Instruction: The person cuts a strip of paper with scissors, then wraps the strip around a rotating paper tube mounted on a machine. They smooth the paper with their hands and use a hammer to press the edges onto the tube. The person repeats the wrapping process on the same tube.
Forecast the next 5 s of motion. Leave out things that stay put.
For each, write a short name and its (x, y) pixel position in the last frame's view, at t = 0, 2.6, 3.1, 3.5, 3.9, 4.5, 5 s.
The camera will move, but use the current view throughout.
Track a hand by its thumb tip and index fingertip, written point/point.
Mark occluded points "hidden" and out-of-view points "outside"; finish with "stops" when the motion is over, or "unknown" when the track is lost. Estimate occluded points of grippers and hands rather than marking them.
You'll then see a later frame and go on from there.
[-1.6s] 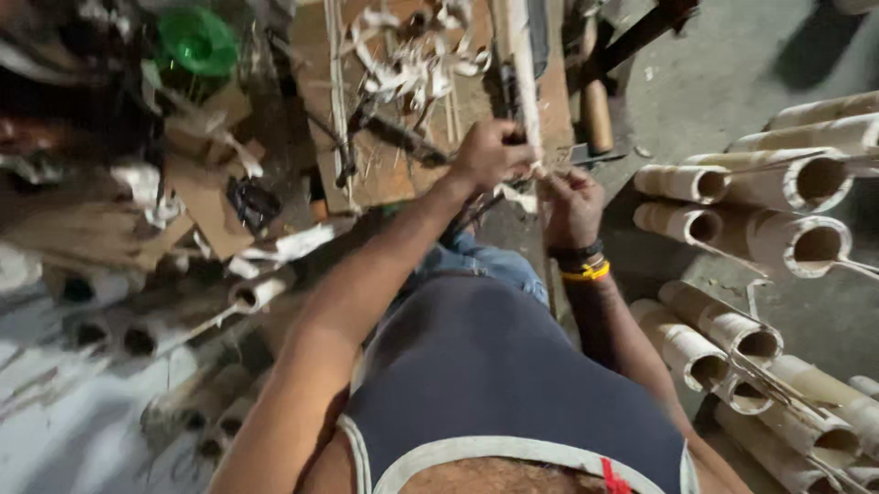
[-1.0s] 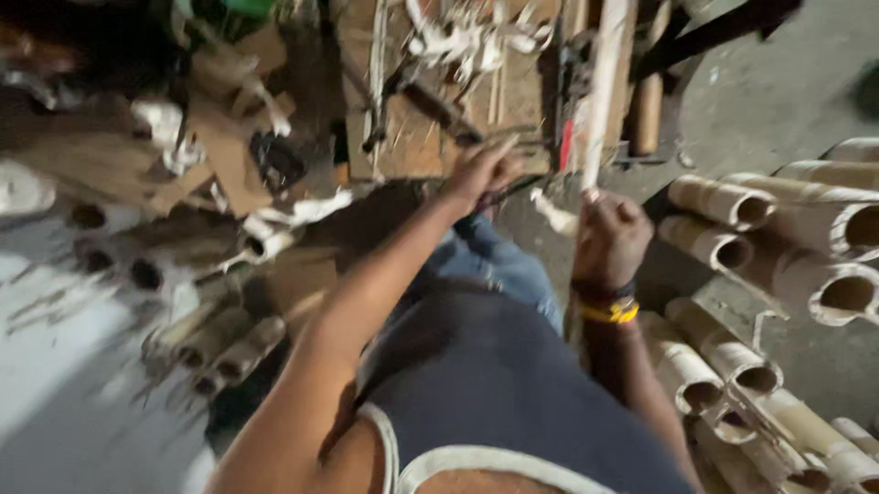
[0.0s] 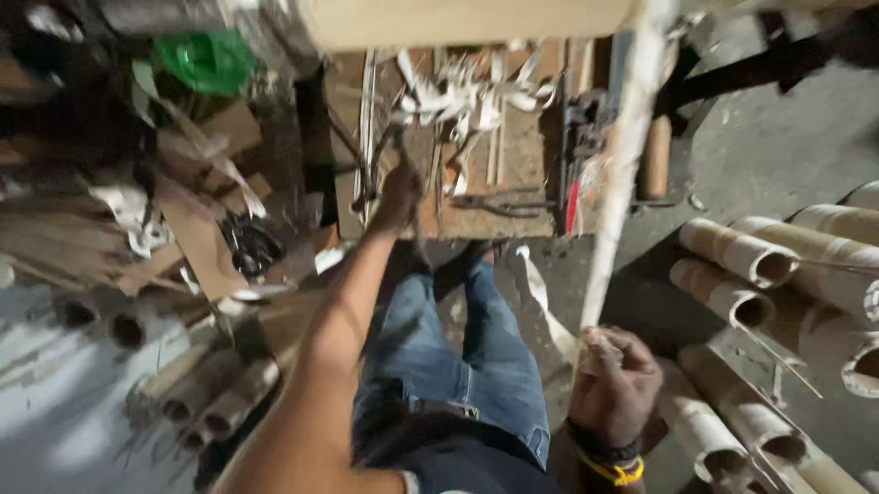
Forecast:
dark metal hammer: (408, 185) hidden hidden hidden outside outside outside
long white-taped winding strip: (615, 206) (574, 158) (572, 142) (581, 125) (582, 114) (588, 122) (581, 165)
right hand: (598, 339)/(595, 332) (588, 220)/(591, 217) (587, 180)/(590, 177) (599, 140)/(603, 141) (601, 120)/(608, 117) (602, 75)/(609, 84) (608, 33)/(618, 43)

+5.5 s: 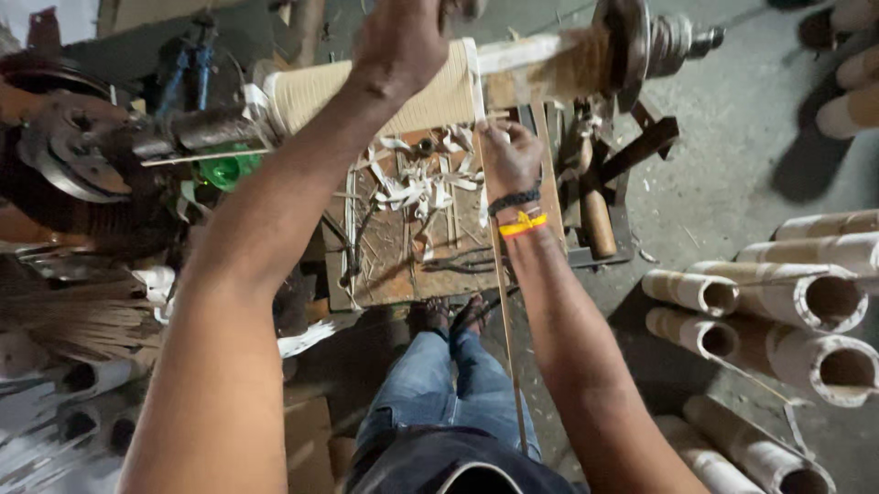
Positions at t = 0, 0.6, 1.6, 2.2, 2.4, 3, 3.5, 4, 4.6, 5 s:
dark metal hammer: (460, 8) hidden hidden (459, 36) (454, 45) (456, 33) (484, 28) (406, 217) (382, 244) (376, 248)
left hand: (460, 17)/(440, 23) outside/(453, 8) unknown
right hand: (478, 110)/(482, 114) (472, 68)/(485, 74) (499, 75)/(494, 68) (505, 73)/(500, 64) (506, 75)/(498, 68) (503, 66)/(501, 58) (499, 61)/(496, 59) (513, 69)/(507, 70) (542, 78)/(556, 68) (563, 63)/(572, 49)

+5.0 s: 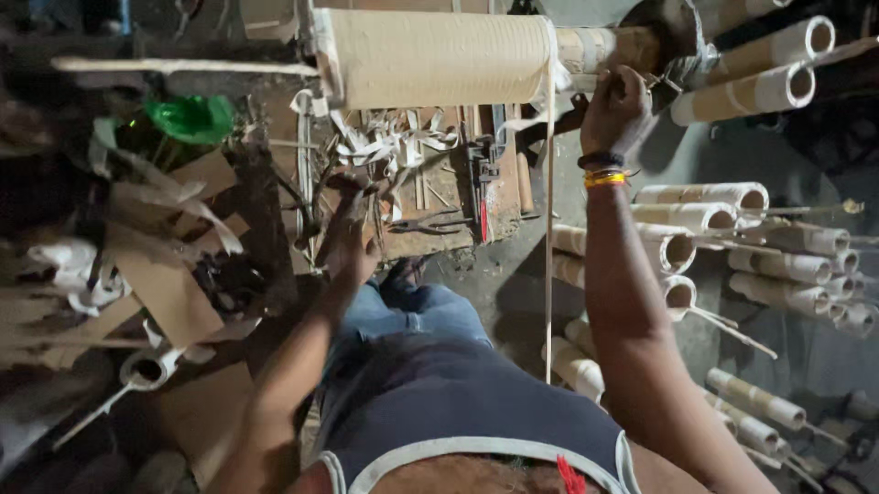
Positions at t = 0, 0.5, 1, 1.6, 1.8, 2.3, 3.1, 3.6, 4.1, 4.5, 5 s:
dark metal hammer: (346, 206) (322, 216) stops
thin tan paper strip: hidden hidden hidden hidden hidden hidden outside (41, 294) (49, 348) (260, 375) (416, 270)
thin tan paper strip: hidden hidden hidden hidden hidden hidden outside (39, 273) (113, 251) hidden hidden
left hand: (382, 226)/(360, 195) (238, 256)/(215, 248) outside outside outside unknown
right hand: (609, 55)/(621, 44) (571, 119)/(581, 103) (515, 145)/(529, 120) (477, 127)/(480, 107) (463, 116)/(467, 94) (447, 104)/(453, 79) (438, 111)/(445, 94) (182, 277)/(183, 273) (278, 284)/(274, 282) (386, 277)/(381, 270) (435, 276)/(435, 224)

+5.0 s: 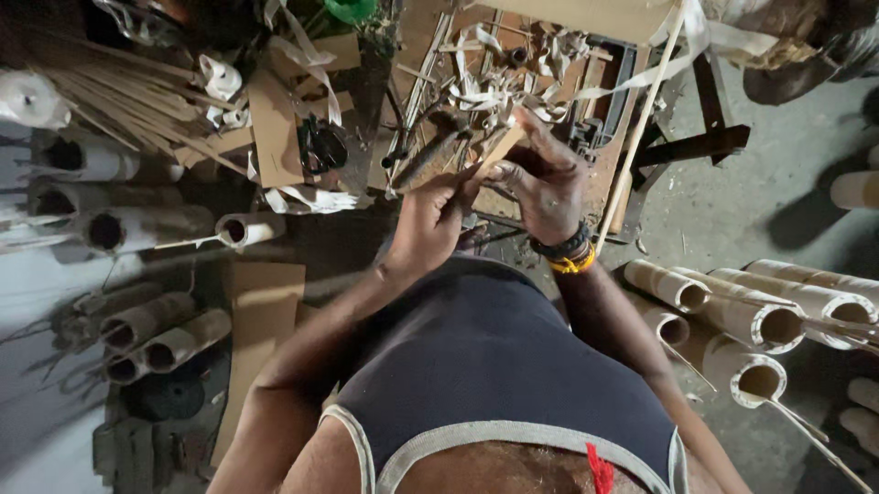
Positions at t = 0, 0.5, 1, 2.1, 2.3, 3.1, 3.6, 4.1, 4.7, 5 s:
large black-handled scissors: (316, 130) (316, 130) (316, 130) (326, 138) (337, 126) (365, 143) (390, 145) (327, 122) stops
thin tan paper strip: (488, 161) (488, 185) (338, 247) (146, 202) (149, 182) (237, 167) (242, 187) (270, 165) (422, 122) (542, 70)
left hand: (471, 187)/(475, 179) (471, 216)/(477, 187) (407, 231)/(410, 202) (187, 148)/(164, 123) (186, 127)/(162, 104) (288, 123)/(279, 94) (296, 131)/(289, 96) (249, 108)/(265, 92) (441, 108)/(458, 112) (528, 94)/(540, 91)
right hand: (502, 168)/(521, 118) (521, 174)/(525, 154) (476, 186)/(478, 161) (324, 155)/(333, 160) (349, 158)/(338, 159) (402, 202)/(384, 180) (393, 195)/(408, 193) (319, 139)/(320, 115) (448, 60)/(450, 41) (574, 47)/(581, 31)

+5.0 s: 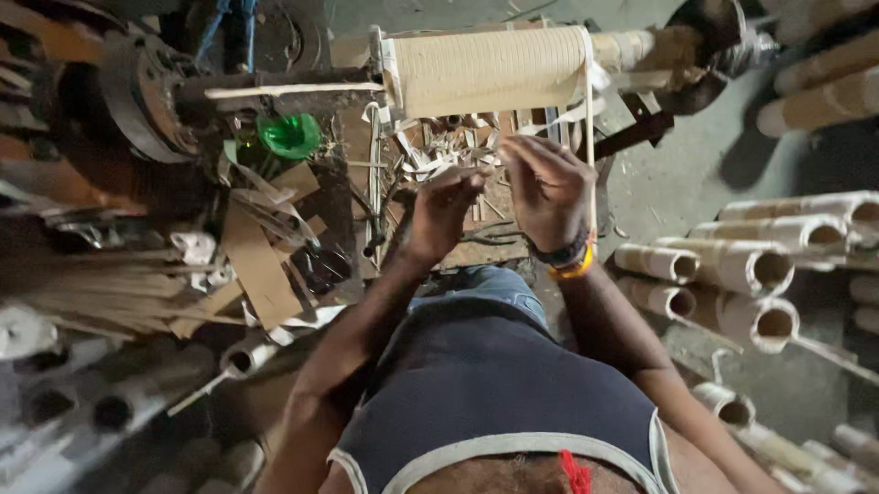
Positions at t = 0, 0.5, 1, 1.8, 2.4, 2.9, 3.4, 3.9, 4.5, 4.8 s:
thin tan paper strip: (483, 167) (489, 142) outside (540, 70) (520, 125) (522, 128) (526, 138) (528, 132) (526, 92) (526, 91)
left hand: (478, 184)/(485, 176) (478, 139)/(484, 82) (432, 73)/(435, 37) (500, 142)/(509, 118) (530, 153)/(538, 157) (517, 173)/(530, 165) (521, 196)/(535, 176) (526, 179)/(541, 174) (511, 165)/(511, 170) (511, 162)/(525, 166)
right hand: (506, 151)/(507, 138) (509, 173)/(499, 163) (490, 149)/(487, 117) (563, 41)/outside (519, 84)/(517, 75) (521, 111)/(517, 86) (529, 100)/(528, 80) (534, 99)/(520, 80) (527, 116)/(522, 86) (527, 121)/(523, 89)

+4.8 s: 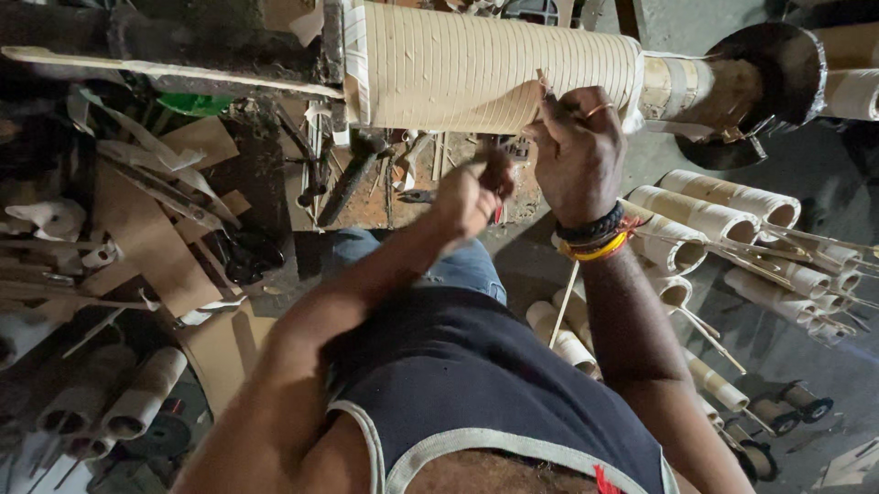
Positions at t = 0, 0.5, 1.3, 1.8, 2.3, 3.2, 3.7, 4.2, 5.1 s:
thin tan paper strip: (541, 93) (544, 104) (561, 111) hidden hidden hidden hidden hidden hidden
thin tan paper strip: hidden hidden hidden hidden hidden (3, 238) outside (12, 259) (225, 223)
left hand: (493, 146)/(509, 152) (476, 47)/(484, 47) (554, 78)/(566, 77) (429, 85)/(447, 77) (295, 181)/(295, 168) outside outside (55, 311)/(34, 294) (216, 253)/(210, 224)
right hand: (531, 131)/(539, 94) (540, 131)/(540, 104) (549, 154)/(550, 126) (566, 141)/(569, 118) (426, 216)/(436, 208) (230, 281)/(228, 289) (172, 149)/(128, 69) (186, 76)/(187, 40) (247, 220)/(243, 190)

